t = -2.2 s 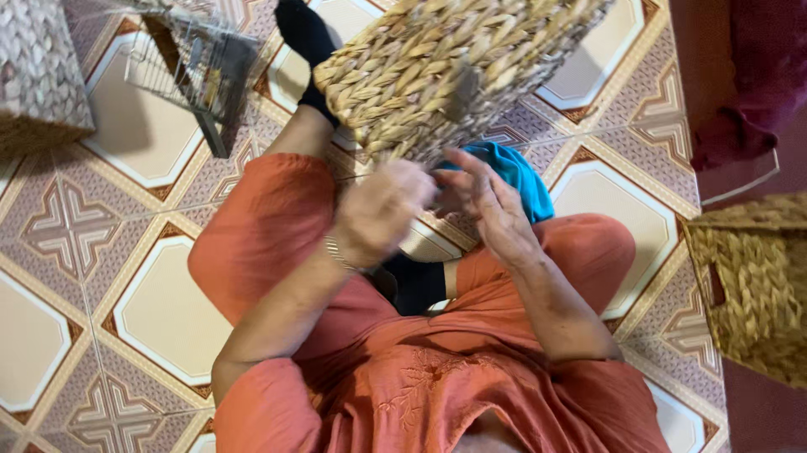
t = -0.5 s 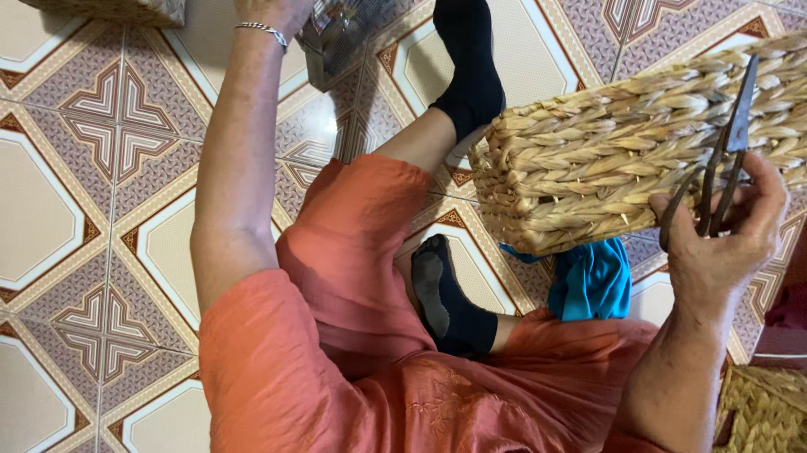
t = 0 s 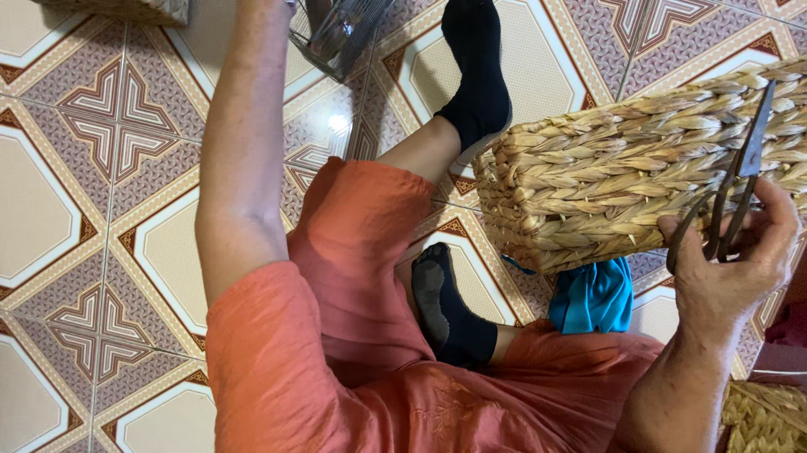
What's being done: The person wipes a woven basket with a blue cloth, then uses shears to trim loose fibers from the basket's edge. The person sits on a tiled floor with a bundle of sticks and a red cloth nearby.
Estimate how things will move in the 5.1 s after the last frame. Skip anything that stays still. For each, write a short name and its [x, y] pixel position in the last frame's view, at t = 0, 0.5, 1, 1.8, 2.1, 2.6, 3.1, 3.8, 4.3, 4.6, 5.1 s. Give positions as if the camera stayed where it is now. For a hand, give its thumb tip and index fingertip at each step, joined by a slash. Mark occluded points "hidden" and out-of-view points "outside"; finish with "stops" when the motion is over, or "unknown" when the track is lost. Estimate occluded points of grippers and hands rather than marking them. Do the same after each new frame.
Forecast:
woven rectangular basket: [643, 170] [643, 162] [661, 171] [666, 162] [672, 198] [701, 218] [722, 215] stops
large metal shears: [740, 174] [739, 165] [804, 224] [689, 275] [700, 305] [675, 313] [674, 319] [630, 245] [644, 280] [700, 273] [694, 252]
small wire tool holder: [340, 31] [373, 25] [408, 17] stops
right hand: [673, 228]/[749, 202] [673, 223]/[746, 195] [769, 247]/[798, 214] [648, 292]/[706, 257] [648, 313]/[724, 293] [645, 324]/[701, 308] [645, 328]/[695, 312] [607, 281]/[647, 229] [626, 302]/[657, 259] [660, 309]/[717, 259] [661, 289]/[715, 234]

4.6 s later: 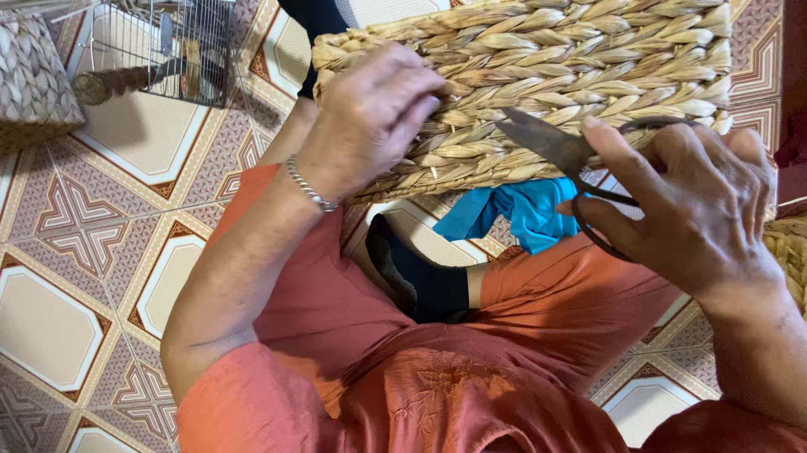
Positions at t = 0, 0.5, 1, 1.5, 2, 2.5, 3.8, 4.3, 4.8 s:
large metal shears: [583, 157] [554, 141] [532, 144] [527, 133] [519, 142] [609, 131] [561, 151] [540, 157] [661, 120]
left hand: [434, 98]/[436, 86] [448, 104]/[446, 97] [450, 99]/[446, 100] [453, 102]/[441, 101] [445, 88]/[432, 90] [424, 69]/[431, 59] [485, 94]/[474, 83] [473, 66]/[466, 69] [448, 97]/[462, 85]
right hand: [565, 213]/[588, 137] [545, 194]/[561, 114] [537, 191]/[550, 113] [532, 180]/[541, 101] [525, 189]/[535, 118] [601, 179]/[622, 95] [559, 192]/[560, 115] [536, 189]/[540, 115] [625, 169]/[672, 90]

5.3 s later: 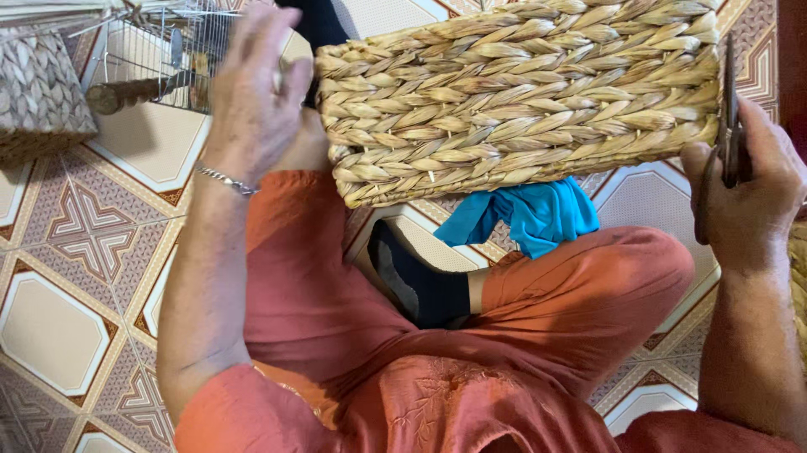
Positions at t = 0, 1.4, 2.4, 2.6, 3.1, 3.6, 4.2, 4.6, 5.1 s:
woven rectangular basket: [520, 98] [543, 144] stops
large metal shears: [728, 132] [528, 212] [521, 210] [518, 207] [506, 208] [550, 201] [525, 199] [514, 200] [524, 206]
left hand: [298, 64]/[284, 9] [423, 197]/[442, 175] [425, 191]/[449, 159] [423, 188]/[450, 130] [415, 186]/[447, 108] [414, 184]/[448, 114] [413, 181]/[456, 117] [411, 177]/[448, 117] [433, 179]/[462, 117]
right hand: [703, 157]/[734, 122] [518, 235]/[522, 183] [508, 237]/[517, 183] [509, 229]/[516, 179] [496, 233]/[502, 177] [520, 225]/[541, 165] [513, 222]/[525, 172] [507, 226]/[515, 171] [520, 222]/[526, 171]

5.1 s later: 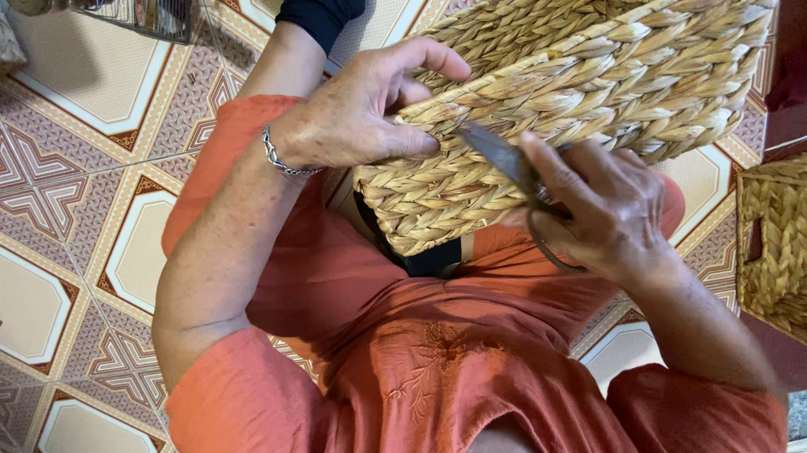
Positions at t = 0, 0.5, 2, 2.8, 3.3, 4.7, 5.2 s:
woven rectangular basket: [561, 103] [560, 100] [531, 120] [528, 92] [486, 54] [551, 95] [581, 20]
large metal shears: [530, 179] [518, 167] [713, 142] [720, 137] [694, 124] [704, 155] [608, 200]
left hand: [430, 150]/[464, 74] [429, 144]/[456, 63] [420, 93]/[433, 64] [405, 14]/outside outside outside/[529, 19] outside
right hand: [523, 194]/[535, 138] [509, 199]/[524, 134] [689, 131]/[713, 97] [701, 137]/[709, 102] [661, 127]/[681, 103] [671, 154]/[690, 132] [587, 189]/[634, 163]

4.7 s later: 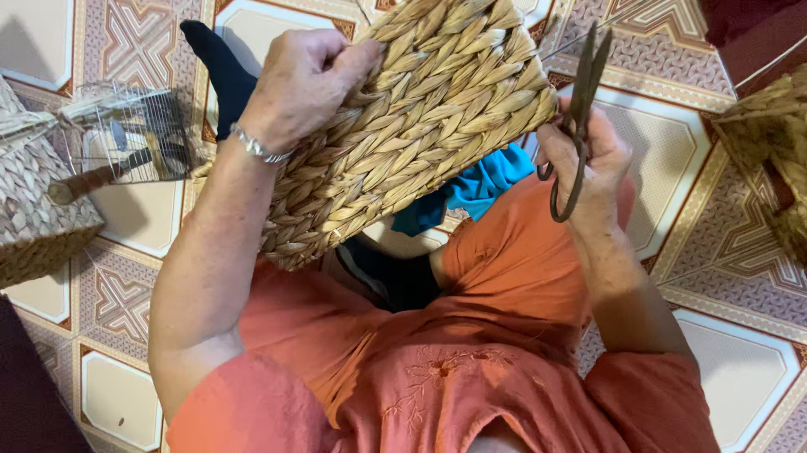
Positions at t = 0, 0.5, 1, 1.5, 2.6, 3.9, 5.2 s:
woven rectangular basket: [403, 126] [406, 60] [375, 81] [371, 82] [376, 85] [380, 86] [374, 92]
large metal shears: [577, 120] [458, 199] [406, 234] [488, 161] [486, 159] [473, 161] [461, 177]
left hand: [371, 49]/[357, 79] [263, 101]/[287, 88] [245, 128]/[278, 125] [256, 123]/[277, 133] [257, 127]/[279, 136] [227, 112]/[246, 157] [227, 112]/[251, 157]
right hand: [545, 130]/[555, 104] [450, 193]/[447, 164] [419, 243]/[390, 208] [474, 190]/[478, 139] [468, 190]/[471, 122] [474, 200]/[471, 134] [455, 214]/[451, 141]

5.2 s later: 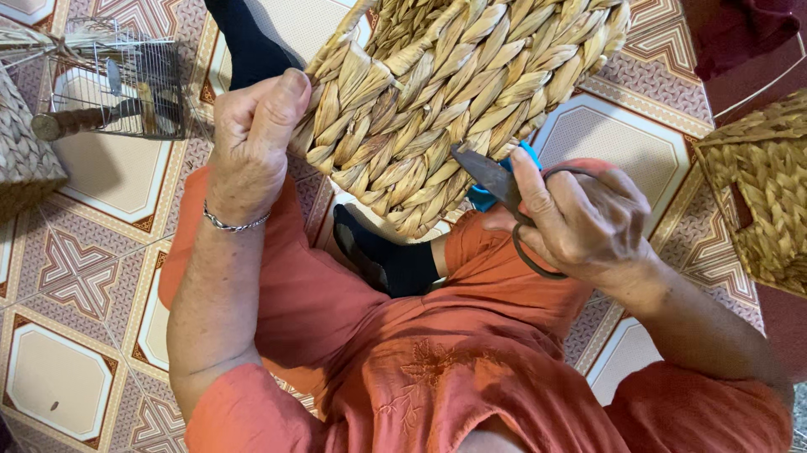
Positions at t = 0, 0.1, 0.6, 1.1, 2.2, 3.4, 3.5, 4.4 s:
large metal shears: [514, 193] [517, 195] [517, 185] [512, 186] [503, 164] [478, 175] [478, 176] [507, 163]
left hand: [295, 80]/[301, 133] [300, 83]/[307, 132] [300, 83]/[309, 132] [303, 82]/[315, 126] [318, 97]/[330, 130] [352, 114]/[362, 148] [353, 116]/[356, 154] [361, 142]/[357, 65]
right hand: [496, 226]/[516, 155] [491, 227]/[515, 153] [497, 212]/[520, 147] [494, 225]/[518, 151] [492, 208]/[503, 139] [465, 217]/[456, 148] [467, 219]/[460, 152] [477, 217]/[492, 133]

